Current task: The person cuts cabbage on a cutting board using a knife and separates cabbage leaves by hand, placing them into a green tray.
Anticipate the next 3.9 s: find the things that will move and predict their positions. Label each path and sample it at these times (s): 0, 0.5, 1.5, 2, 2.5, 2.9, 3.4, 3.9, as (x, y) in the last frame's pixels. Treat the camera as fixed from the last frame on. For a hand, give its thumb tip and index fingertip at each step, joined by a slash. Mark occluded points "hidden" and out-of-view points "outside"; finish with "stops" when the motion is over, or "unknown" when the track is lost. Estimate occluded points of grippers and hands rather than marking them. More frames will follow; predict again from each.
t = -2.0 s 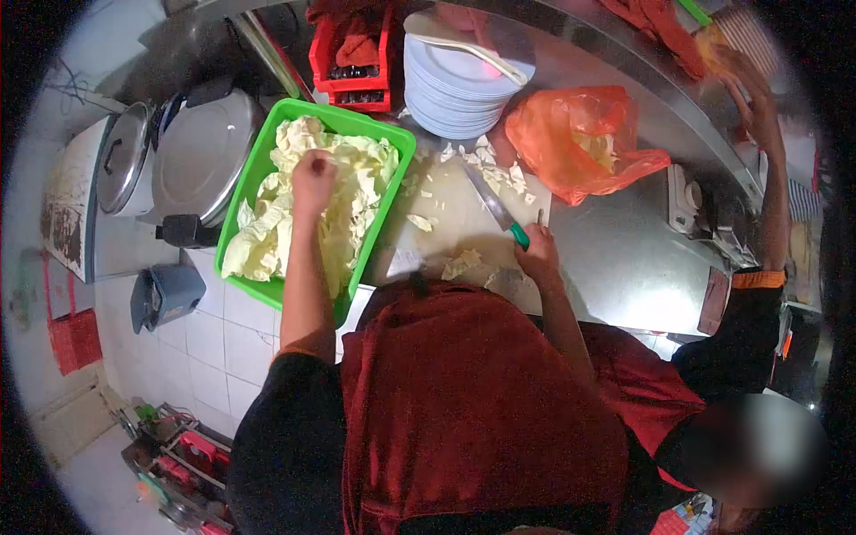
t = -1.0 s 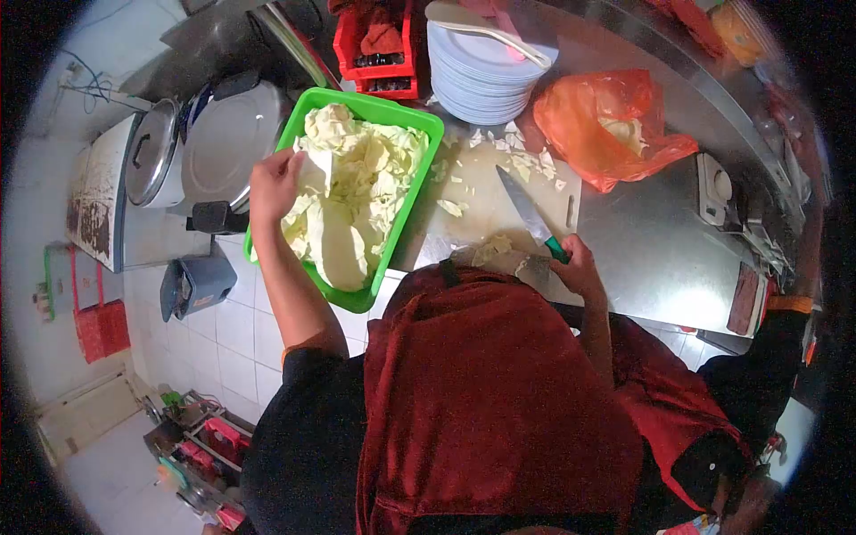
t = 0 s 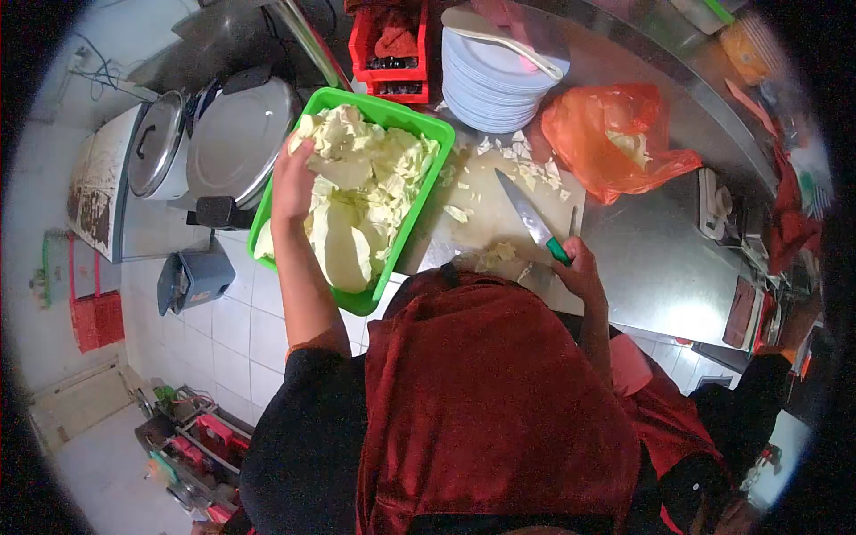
pale cabbage leaf: hidden hidden (355, 141) (511, 185) (515, 199) (516, 199) (505, 193) (509, 196)
left hand: (312, 140)/(321, 124) (416, 155)/(394, 145) (322, 153)/(324, 135) (512, 220)/(524, 203) (492, 232)/(498, 202) (497, 226)/(505, 199) (501, 223)/(501, 207) (499, 224)/(499, 216)
right hand: (555, 262)/(565, 250) (635, 307)/(650, 268) (761, 158)/(760, 120) unknown

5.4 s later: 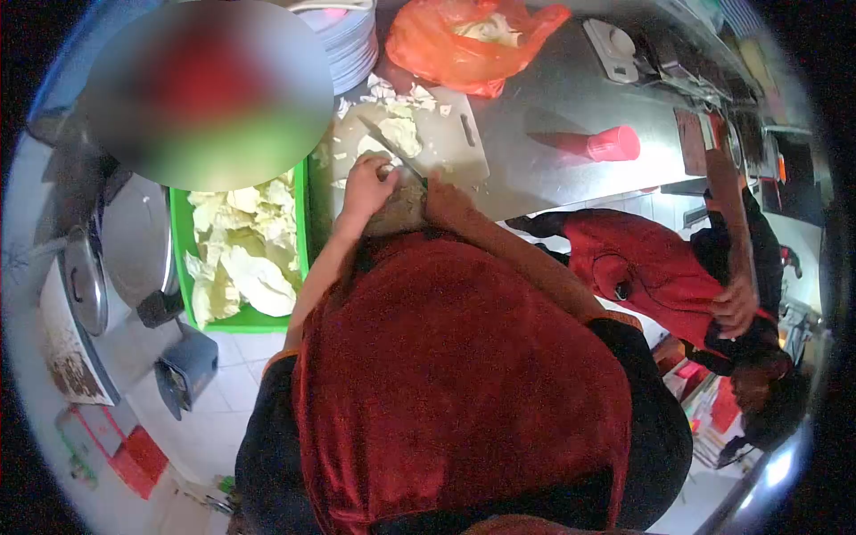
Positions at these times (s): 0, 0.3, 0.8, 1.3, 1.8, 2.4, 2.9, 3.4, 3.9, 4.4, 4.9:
knife with green handle: (400, 158) (432, 155) (452, 155) (389, 164) (402, 158) (402, 151) (419, 139) (419, 139) (419, 139) (419, 139) (417, 147)
pale cabbage leaf: (393, 139) (392, 138) (393, 143) (374, 148) (375, 142) (370, 133) (411, 154) hidden hidden hidden hidden
left hand: (393, 170)/(388, 161) (370, 146)/(359, 139) (398, 137)/(375, 130) (368, 141)/(358, 151) (365, 147)/(355, 154) (364, 140)/(363, 141) (403, 151)/(407, 139) (196, 192)/(204, 186) (247, 227)/(221, 227) (195, 191)/(193, 197) (238, 177)/(238, 175)
right hand: (425, 195)/(434, 175) (449, 198)/(459, 179) (467, 196)/(475, 187) (418, 202)/(423, 192) (433, 189)/(438, 182) (426, 169)/(435, 162) (418, 140)/(413, 128) (506, 23)/(510, 24) (468, 4)/outside (431, 153)/(430, 126) (451, 155)/(446, 137)

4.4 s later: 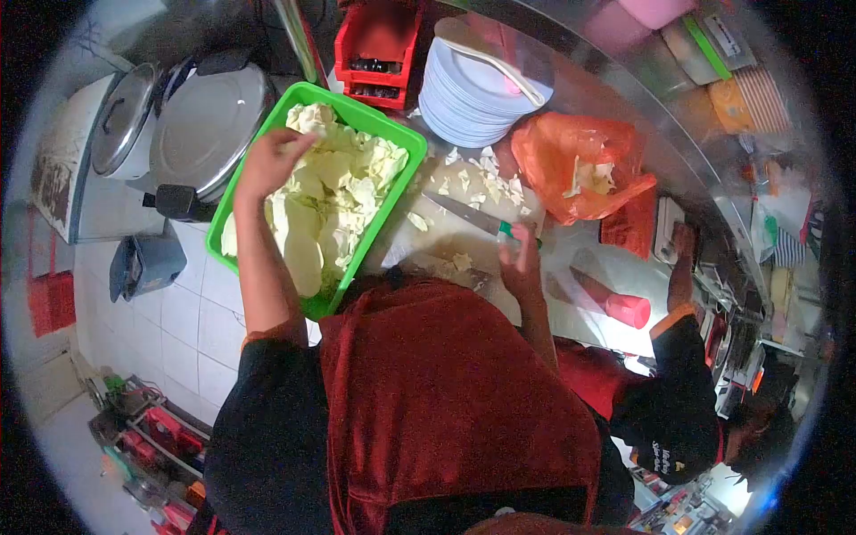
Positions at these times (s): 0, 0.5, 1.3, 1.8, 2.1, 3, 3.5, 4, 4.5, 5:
knife with green handle: (483, 221) (482, 226) (480, 227) (481, 230) (488, 230) (497, 231) (497, 231) (497, 231) (497, 231) (485, 224)
crinkled cabbage leaf: hidden hidden (309, 135) (305, 90) (404, 125) (511, 253) (487, 247) (484, 249) (474, 239) (450, 216)
left hand: (313, 141)/(301, 142) (338, 151)/(336, 148) (320, 163)/(322, 155) (265, 90)/(287, 76) (373, 97)/(395, 91) (509, 225)/(508, 239) (489, 207)/(502, 228) (495, 222)/(487, 231) (470, 203)/(485, 216) (446, 199)/(436, 194)
right hand: (506, 246)/(518, 225) (509, 252)/(515, 235) (506, 258)/(516, 245) (512, 256)/(519, 246) (511, 261)/(521, 245) (514, 274)/(518, 259) (496, 259)/(487, 254) (501, 242)/(495, 236) (495, 225)/(482, 222) (503, 250)/(516, 237)

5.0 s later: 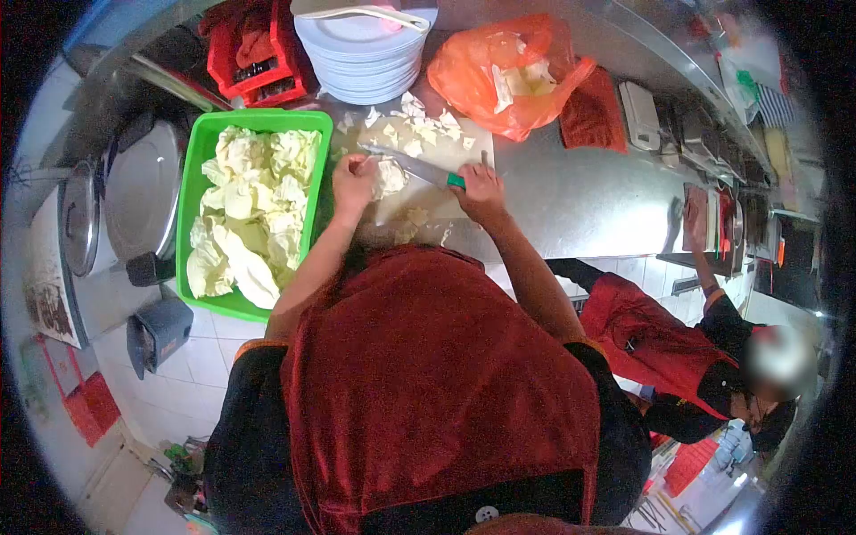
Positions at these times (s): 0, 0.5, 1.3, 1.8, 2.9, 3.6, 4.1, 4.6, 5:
knife with green handle: (428, 170) (448, 171) (425, 179) (410, 162) (435, 175) (435, 175) (435, 175) (432, 174) (438, 184)
crinkled cabbage leaf: (387, 177) (392, 177) (403, 185) (407, 188) (278, 170) hidden hidden hidden hidden
left hand: (375, 161)/(365, 161) (393, 183)/(384, 168) (396, 190)/(394, 171) (398, 191)/(397, 180) (295, 172)/(289, 160) (279, 204)/(262, 184) (281, 213)/(273, 197) (224, 182)/(207, 170) (237, 205)/(231, 202)
right hand: (457, 190)/(465, 171) (465, 207)/(477, 192) (453, 219)/(455, 210) (427, 199)/(431, 190) (534, 69)/(551, 74) (553, 67)/(574, 53) (513, 84)/(524, 67) (456, 212)/(459, 193) (466, 227)/(473, 213)

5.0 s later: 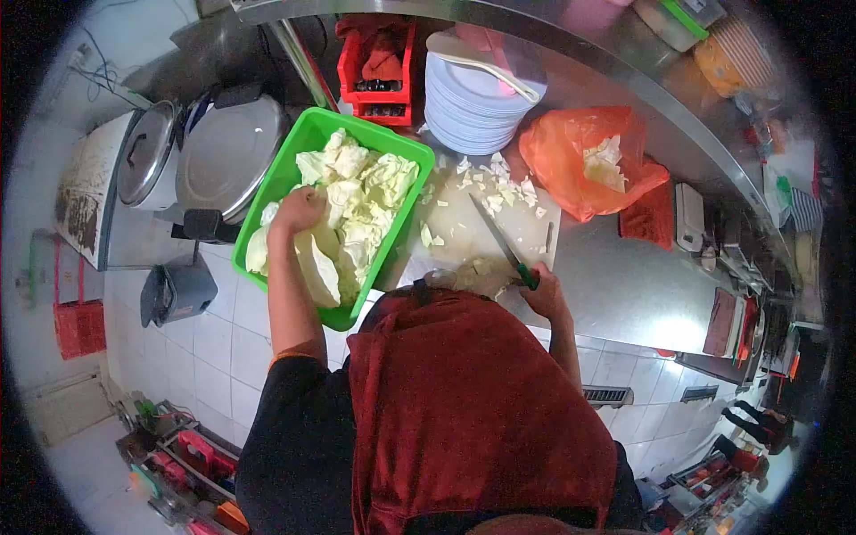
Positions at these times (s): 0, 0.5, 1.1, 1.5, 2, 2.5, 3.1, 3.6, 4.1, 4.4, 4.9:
knife with green handle: (504, 243) (505, 242) (492, 241) (539, 268) stops
white cabbage leaf: hidden (313, 160) (413, 181) (512, 247) (575, 272) (578, 284) (576, 261) (552, 276) (555, 275) (548, 281) (549, 274)
left hand: (323, 201)/(315, 197) (314, 155)/(303, 159) (425, 180)/(398, 157) (510, 218)/(511, 211) (554, 280)/(551, 274) (576, 292)/(575, 291) (560, 249)/(558, 249) (551, 264)/(552, 257) (553, 251)/(548, 247) (556, 263)/(553, 267) (533, 247)/(525, 262)
right hand: (523, 287)/(532, 276) (526, 287)/(534, 273) (508, 270)/(515, 244) (631, 450)/(507, 404) (575, 314)/(590, 284) (594, 295)/(595, 296) (598, 264)/(598, 258) (566, 278)/(566, 263) (574, 285)/(574, 271) (565, 290)/(561, 272) (569, 292)/(570, 275)

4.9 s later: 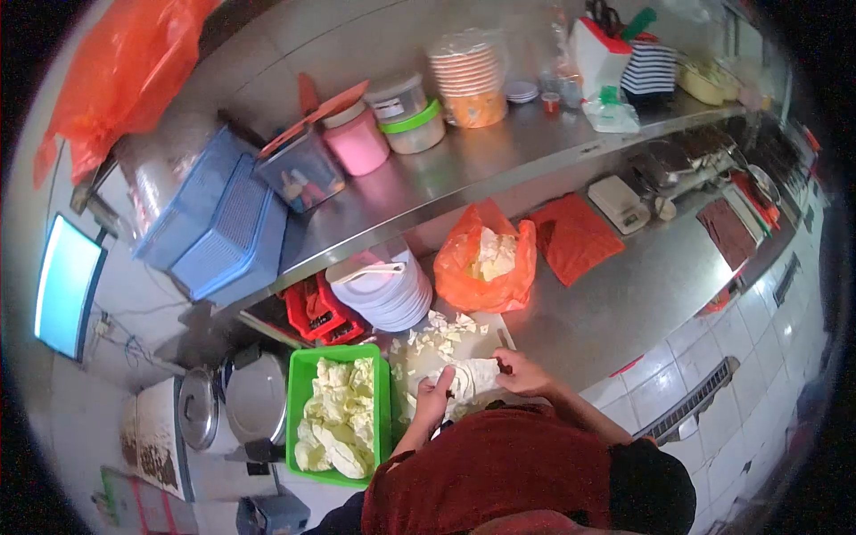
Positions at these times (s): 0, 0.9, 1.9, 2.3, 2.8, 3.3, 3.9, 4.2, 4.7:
knife with green handle: (475, 376) (475, 376) (475, 376) (475, 376) (486, 371) (510, 347) (491, 383) stops
white cabbage leaf: (472, 377) (495, 344) (452, 371) (436, 369) (430, 375) (453, 355) (470, 364) stops
left hand: (448, 368)/(450, 381) (290, 389)/(249, 357) (440, 370)/(446, 370) (427, 379)/(426, 376) (413, 382)/(418, 380) (447, 367)/(444, 365) (464, 374)/(455, 372) stops
right hand: (496, 379)/(490, 366) (510, 346)/(506, 338) (502, 350)/(503, 343) (504, 383)/(500, 366) (515, 385)/(517, 373) (523, 378)/(530, 372) (511, 409)/(521, 402) stops

